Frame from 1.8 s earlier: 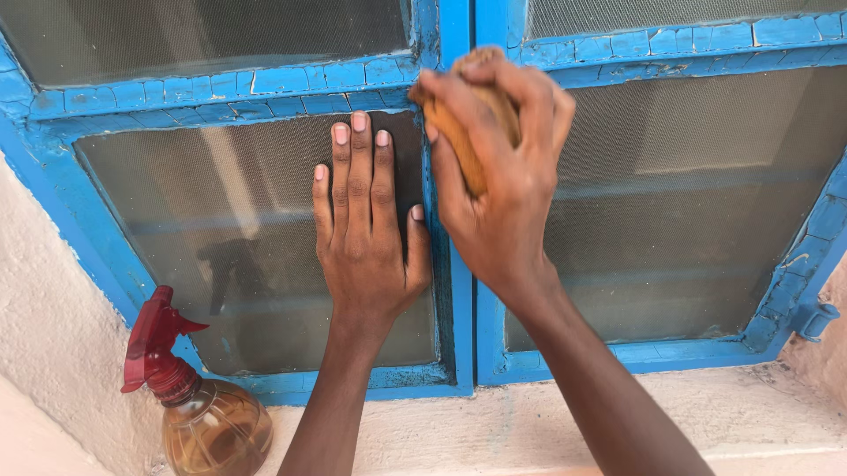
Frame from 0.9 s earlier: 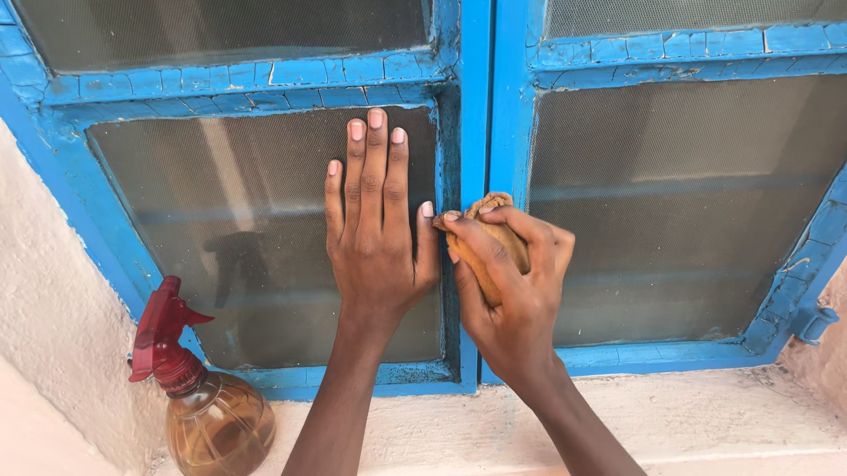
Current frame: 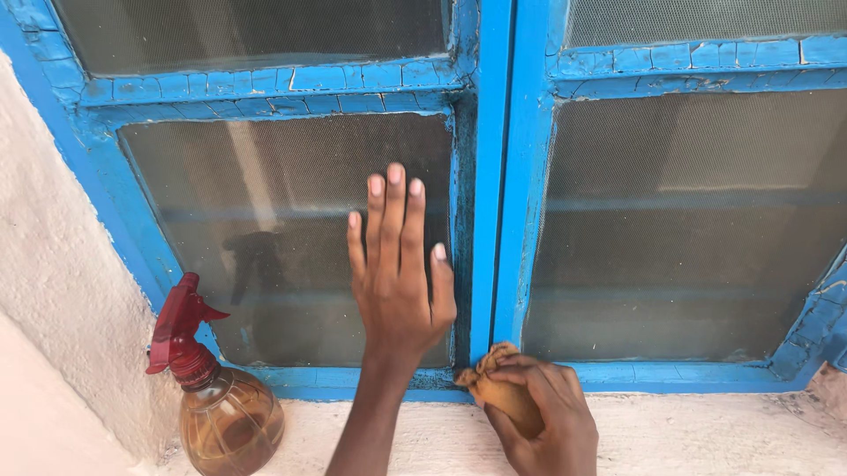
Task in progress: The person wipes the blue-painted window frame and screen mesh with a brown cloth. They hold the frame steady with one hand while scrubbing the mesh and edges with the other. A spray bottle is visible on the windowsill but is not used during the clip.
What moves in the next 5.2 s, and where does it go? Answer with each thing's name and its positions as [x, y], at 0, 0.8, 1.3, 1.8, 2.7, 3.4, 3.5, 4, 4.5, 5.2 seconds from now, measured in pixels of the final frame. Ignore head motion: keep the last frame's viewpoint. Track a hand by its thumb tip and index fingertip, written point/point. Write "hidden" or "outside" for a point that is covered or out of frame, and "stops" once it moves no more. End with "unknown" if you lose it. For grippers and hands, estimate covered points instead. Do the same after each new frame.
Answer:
brown cloth: [503, 387] [613, 324] [577, 327] [477, 339] [402, 252] [262, 241] [259, 280] [314, 213] [336, 264] [331, 231]
left hand: [435, 249]/[413, 186] [442, 316]/[430, 272] [443, 314]/[433, 274] [416, 326]/[424, 277] [155, 233]/[159, 230] [207, 233]/[198, 235] [201, 237]/[198, 240] [202, 238]/[195, 232] [198, 242]/[190, 230] [191, 246]/[188, 234]
right hand: [482, 402]/[496, 370] [604, 342]/[626, 308] [562, 343]/[586, 312] [464, 355]/[480, 312] [401, 273]/[390, 245] [273, 272]/[256, 224] [256, 316]/[241, 269] [318, 237]/[309, 194] [339, 286]/[329, 248] [339, 263]/[321, 215]

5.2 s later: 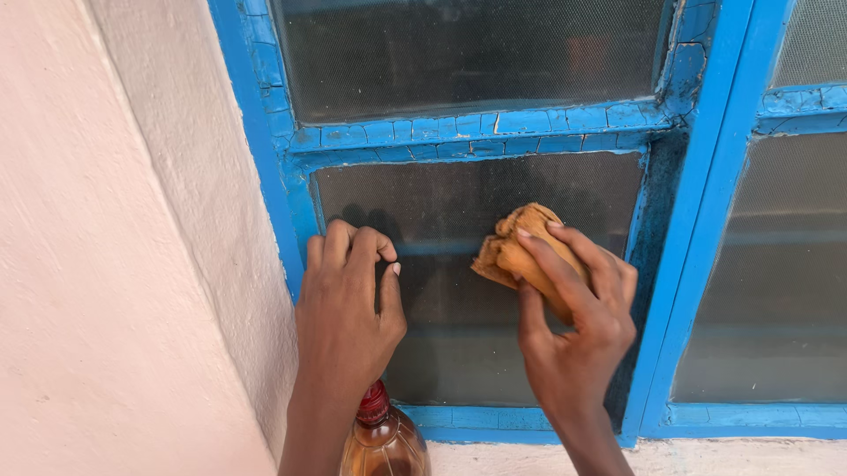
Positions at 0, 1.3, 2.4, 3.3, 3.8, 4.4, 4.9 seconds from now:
brown cloth: [529, 257] [533, 295] [584, 303] [638, 336] [798, 342] [805, 325] [831, 333]
left hand: [389, 270]/[388, 259] [389, 260]/[386, 261] [488, 310]/[476, 306] [514, 326]/[503, 323] [586, 325]/[564, 288] [582, 307]/[569, 274] [582, 308]/[571, 270]
right hand: [527, 288]/[530, 241] [522, 329]/[524, 290] [571, 321]/[596, 284] [632, 344]/[656, 308] [780, 344]/[816, 317] [783, 322]/outside [802, 330]/outside

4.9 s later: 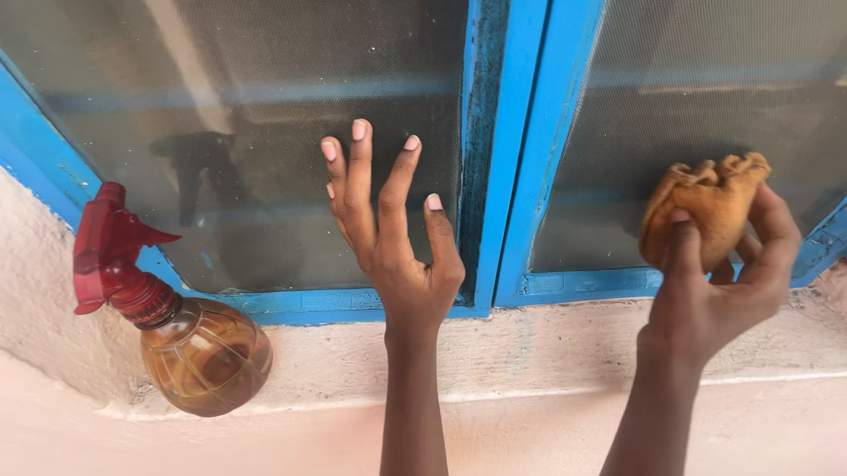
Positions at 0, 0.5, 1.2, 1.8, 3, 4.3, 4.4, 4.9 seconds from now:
brown cloth: [704, 212] [618, 227] [660, 218] [628, 215] [677, 266] [746, 183] [741, 150] [616, 219]
left hand: [433, 199]/[415, 150] [428, 238]/[416, 221] [427, 230]/[431, 228] [417, 229]/[420, 220] [438, 247]/[437, 242] [450, 259]/[449, 257] stops
right hand: [676, 210]/[743, 184] [605, 243]/[647, 191] [643, 236]/[687, 188] [621, 238]/[658, 195] [672, 291]/[702, 243] [737, 200]/[792, 160] [728, 156]/[786, 114] [618, 234]/[628, 191]

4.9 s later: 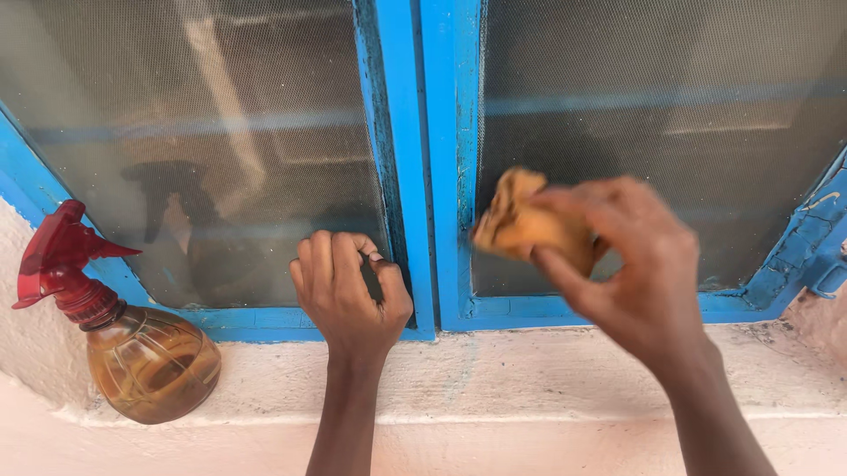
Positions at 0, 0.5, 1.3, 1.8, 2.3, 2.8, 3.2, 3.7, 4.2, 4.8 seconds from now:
brown cloth: [532, 227] [494, 263] [560, 219] [498, 263] [484, 275] [403, 376] [458, 246] [319, 220] [224, 206] [153, 119]
left hand: [374, 263]/[373, 261] [374, 260]/[370, 258] [367, 259]/[364, 259] [365, 260]/[360, 259] [366, 261]/[361, 258] [371, 263]/[365, 263] [370, 258]/[363, 260] [124, 273]/[103, 265] [63, 253]/[20, 217] [62, 267]/[0, 214]
right hand: [536, 243]/[540, 199] [490, 279]/[499, 234] [560, 239]/[565, 206] [504, 275]/[507, 242] [473, 298]/[479, 256] [408, 395]/[403, 360] [455, 250]/[473, 191] [325, 251]/[317, 193] [238, 246]/[218, 179] [173, 160]/[131, 88]

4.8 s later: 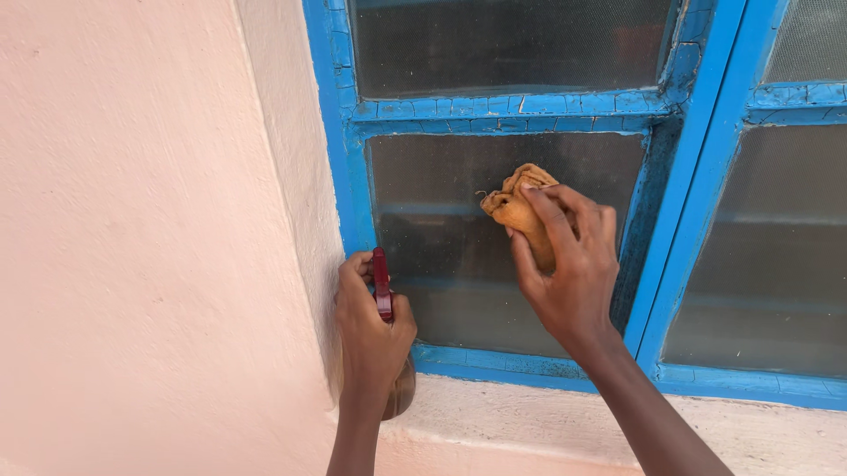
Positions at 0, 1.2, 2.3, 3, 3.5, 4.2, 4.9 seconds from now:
brown cloth: [524, 212] [481, 199] [546, 247] [503, 273] [475, 146] [407, 192] [456, 256]
left hand: [396, 296]/[371, 257] [381, 297]/[367, 261] [467, 259]/[458, 236] [476, 230]/[472, 240] [401, 167]/[393, 182] [378, 187]/[369, 158] [399, 204]/[391, 206]
right hand: [518, 235]/[529, 195] [476, 230]/[470, 199] [541, 273]/[547, 242] [492, 304]/[492, 273] [470, 173]/[473, 135] [400, 222]/[400, 184] [465, 280]/[462, 253]

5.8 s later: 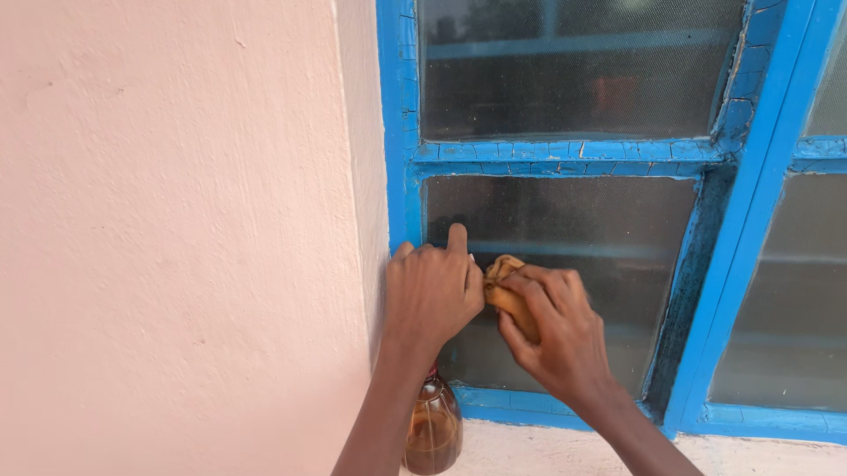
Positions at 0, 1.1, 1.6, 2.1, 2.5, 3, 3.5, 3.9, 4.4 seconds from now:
brown cloth: [510, 291] [607, 256] [545, 319] [545, 345] [725, 272] outside outside outside outside
left hand: [465, 261]/[456, 251] [464, 261]/[456, 257] [464, 260]/[455, 262] [465, 262]/[456, 270] [469, 252]/[456, 267] [655, 185]/[647, 196] [805, 135]/outside [796, 144]/[815, 69] [808, 134]/outside
right hand: [503, 315]/[509, 282] [602, 251]/[628, 236] [549, 344]/[552, 319] [554, 374]/[554, 343] [729, 281]/[751, 256] outside outside outside outside

